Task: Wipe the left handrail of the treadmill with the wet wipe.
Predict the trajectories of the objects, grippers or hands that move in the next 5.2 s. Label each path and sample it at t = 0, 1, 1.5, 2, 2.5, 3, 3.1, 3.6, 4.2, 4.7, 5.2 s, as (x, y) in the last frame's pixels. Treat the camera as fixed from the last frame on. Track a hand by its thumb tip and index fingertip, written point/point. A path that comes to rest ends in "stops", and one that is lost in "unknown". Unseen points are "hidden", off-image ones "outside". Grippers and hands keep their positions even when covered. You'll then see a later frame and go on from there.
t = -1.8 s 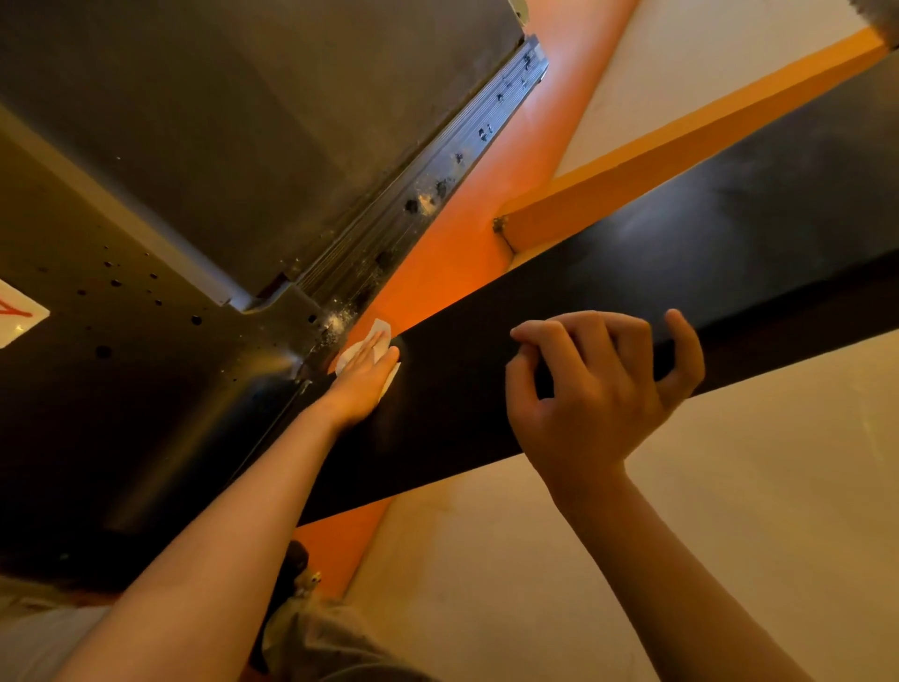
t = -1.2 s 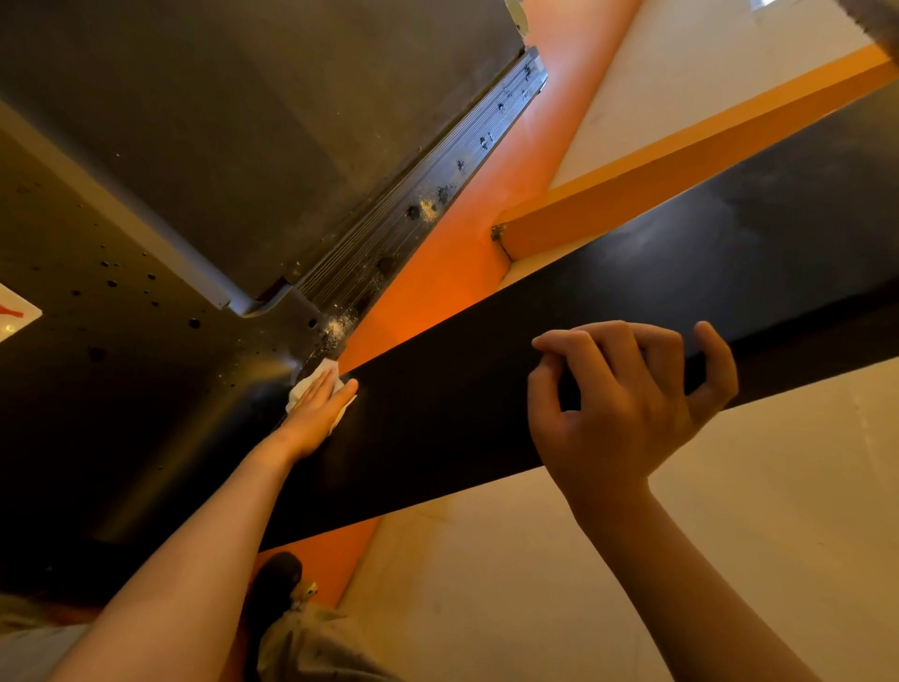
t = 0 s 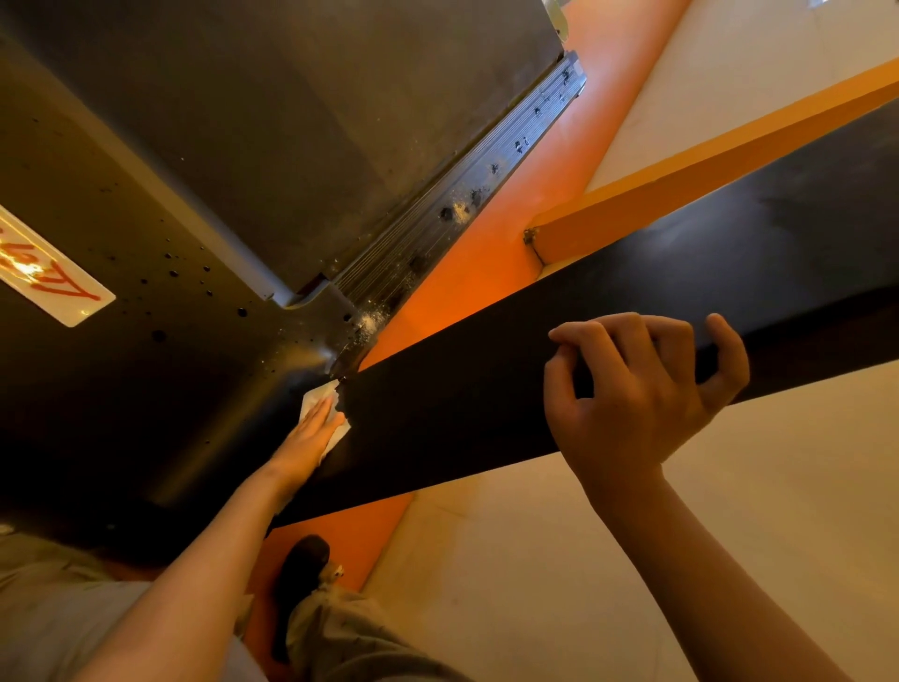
white wet wipe: (324, 413) (260, 484) (252, 494) (298, 512) (284, 506) (437, 444) (480, 424) (490, 415) (815, 333) (752, 320) (748, 275)
left hand: (340, 407)/(336, 389) (269, 493)/(266, 491) (273, 491)/(255, 477) (337, 496)/(294, 485) (302, 487)/(260, 492) (538, 453)/(427, 426) (574, 437)/(472, 408) (586, 423)/(478, 379) outside/(809, 256) (749, 371)/(711, 290) (689, 340)/(653, 323)
right hand: (585, 320)/(573, 326) (557, 347)/(546, 349) (550, 361)/(563, 360) (556, 363)/(560, 366) (552, 357)/(558, 366) (581, 387)/(580, 383) (671, 372)/(656, 350) (731, 349)/(708, 321) outside outside (695, 314)/(710, 312)

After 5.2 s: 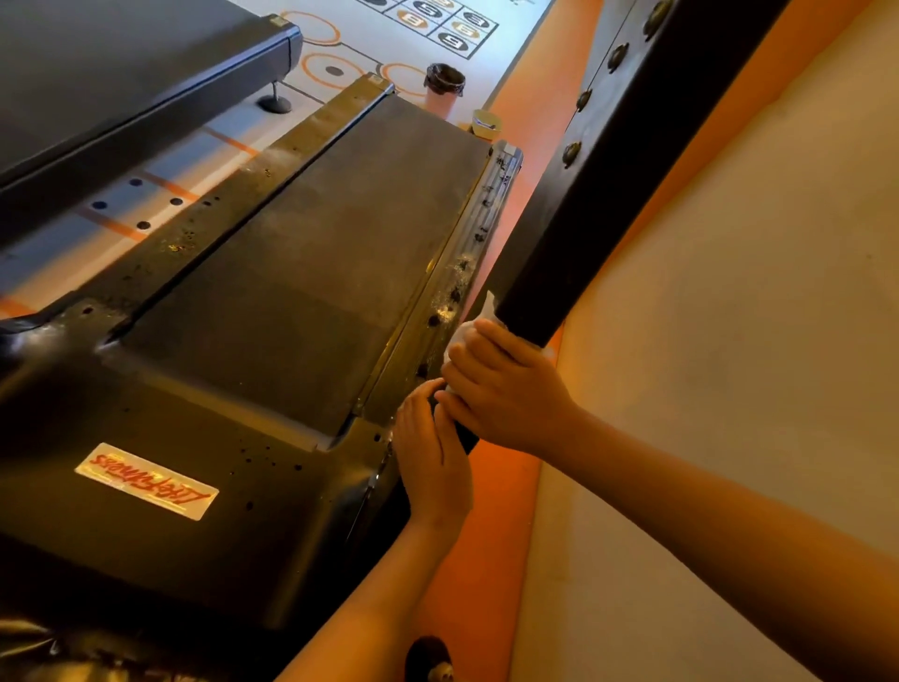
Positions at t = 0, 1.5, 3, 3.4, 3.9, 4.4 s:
white wet wipe: (475, 335) outside (688, 323) (657, 296) (710, 58) outside
left hand: (437, 396)/(446, 385) (484, 297)/(500, 304) (738, 347)/(697, 344) (723, 244)/(681, 237) outside outside
right hand: (447, 375)/(470, 365) outside (659, 310)/(712, 286) (667, 266)/(662, 269) (757, 55)/(743, 50) outside

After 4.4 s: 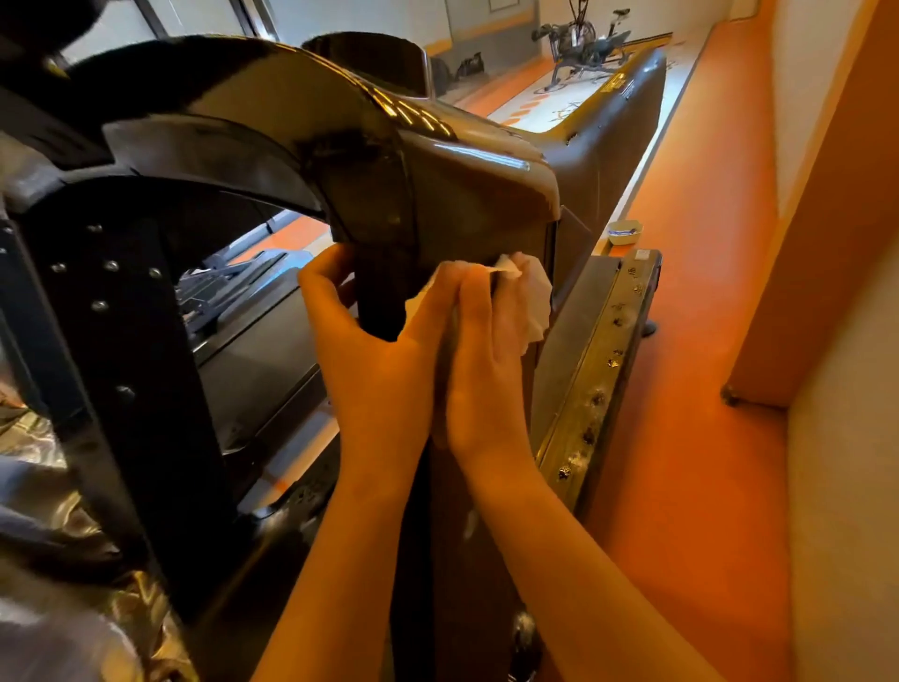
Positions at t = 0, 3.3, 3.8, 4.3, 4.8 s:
white wet wipe: (492, 302) hidden hidden (495, 382) (485, 407)

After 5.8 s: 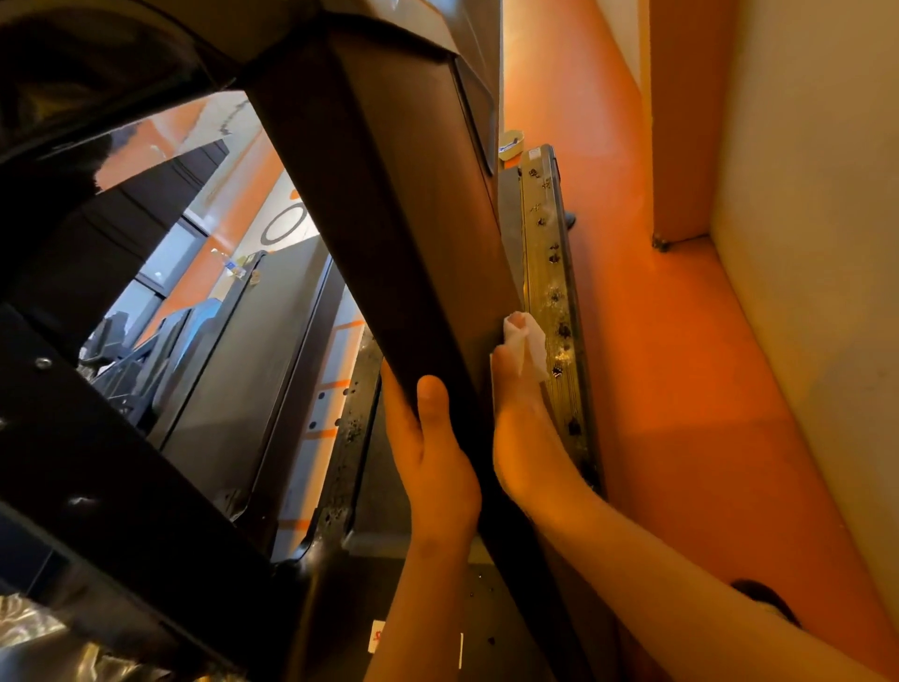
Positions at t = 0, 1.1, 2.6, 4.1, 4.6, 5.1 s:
white wet wipe: (520, 352) (530, 454) (548, 461) (554, 438) (533, 348) (563, 415)
left hand: (426, 364)/(405, 326) (422, 371)/(408, 353) (504, 398)/(448, 374) (501, 411)/(435, 375) (489, 414)/(429, 383) (511, 440)/(447, 424)
right hand: (497, 331)/(494, 313) (511, 494)/(505, 406) (530, 487)/(535, 417) (528, 435)/(530, 408) (521, 333)/(499, 348) (542, 399)/(544, 383)

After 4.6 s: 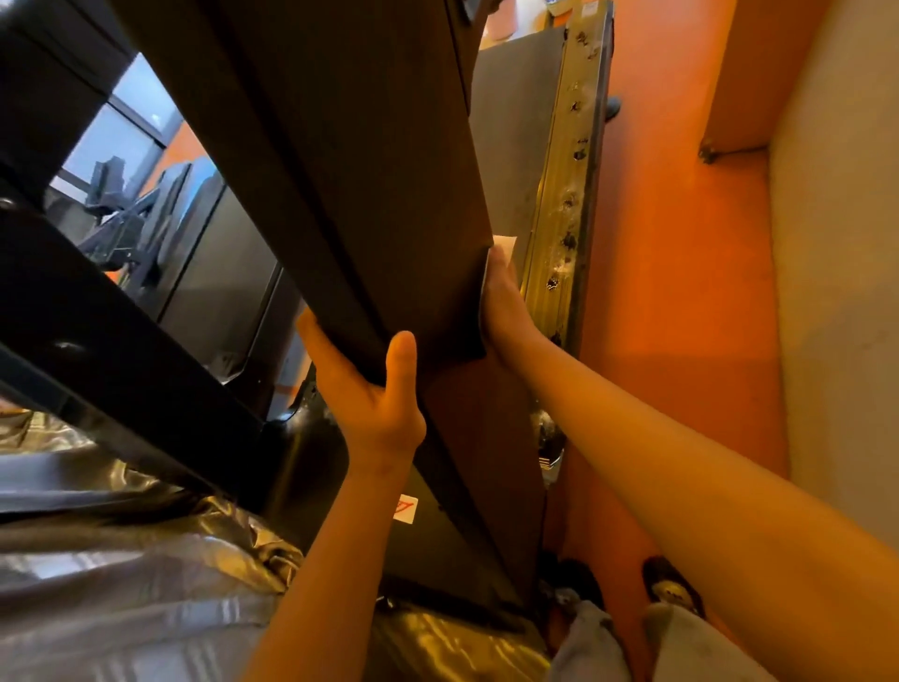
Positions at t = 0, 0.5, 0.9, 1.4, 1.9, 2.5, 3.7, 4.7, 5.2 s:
white wet wipe: (500, 257) (515, 333) (501, 409) (506, 368) (513, 370) (501, 449) (508, 464) (523, 446) (529, 439)
left hand: (404, 325)/(343, 283) (434, 353)/(365, 329) (439, 369)/(382, 353) (433, 378)/(369, 347) (438, 383)/(371, 348) (439, 381)/(375, 356) (478, 427)/(403, 401) (478, 430)/(400, 403) (477, 432)/(392, 407)
right hand: (487, 239)/(467, 252) (491, 314)/(507, 297) (462, 405)/(490, 366) (482, 368)/(502, 336) (493, 365)/(502, 336) (478, 458)/(495, 413) (488, 475)/(511, 435) unknown

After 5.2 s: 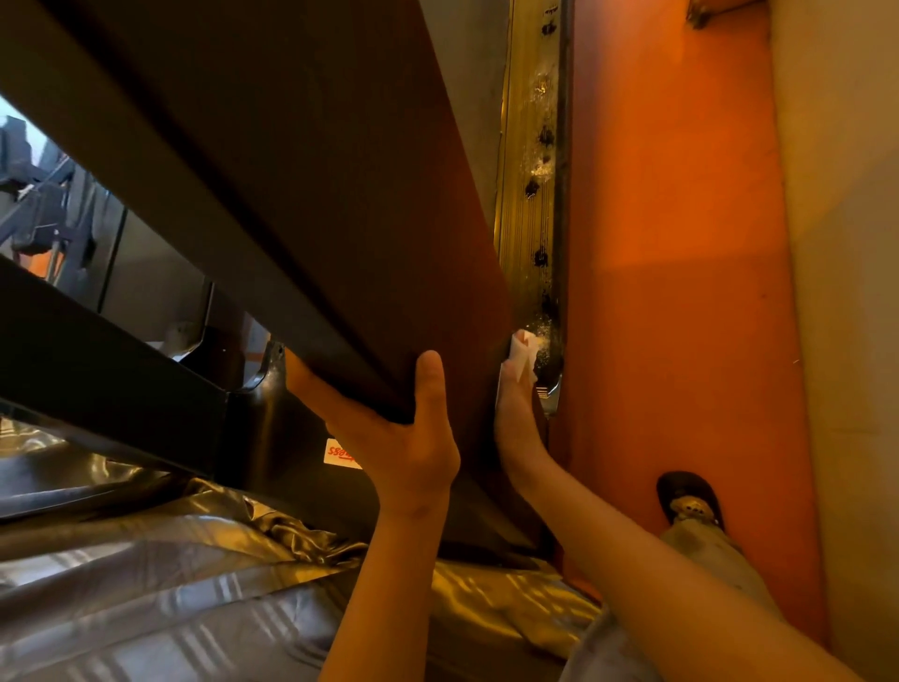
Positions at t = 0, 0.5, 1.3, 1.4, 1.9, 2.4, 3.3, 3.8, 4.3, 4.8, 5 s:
white wet wipe: (521, 356) (520, 326) (510, 412) (515, 392) (523, 320) (521, 462) (532, 370) (530, 483) (538, 384) (537, 377) (540, 415)
left hand: (437, 337)/(313, 323) (424, 338)/(304, 331) (460, 378)/(356, 359) (459, 376)/(360, 363) (457, 376)/(356, 362) (464, 380)/(351, 357) (458, 373)/(362, 361) (458, 380)/(357, 365) (456, 380)/(357, 369) (478, 406)/(383, 387) (475, 404)/(379, 391)
right hand: (502, 345)/(509, 327) (500, 315)/(509, 314) (495, 415)/(500, 379) (503, 382)/(497, 358) (500, 315)/(499, 313) (506, 465)/(515, 439) (508, 364)/(514, 362) (513, 482)/(528, 476) (521, 365)/(521, 373) (522, 368)/(522, 371) (519, 408)/(525, 413)

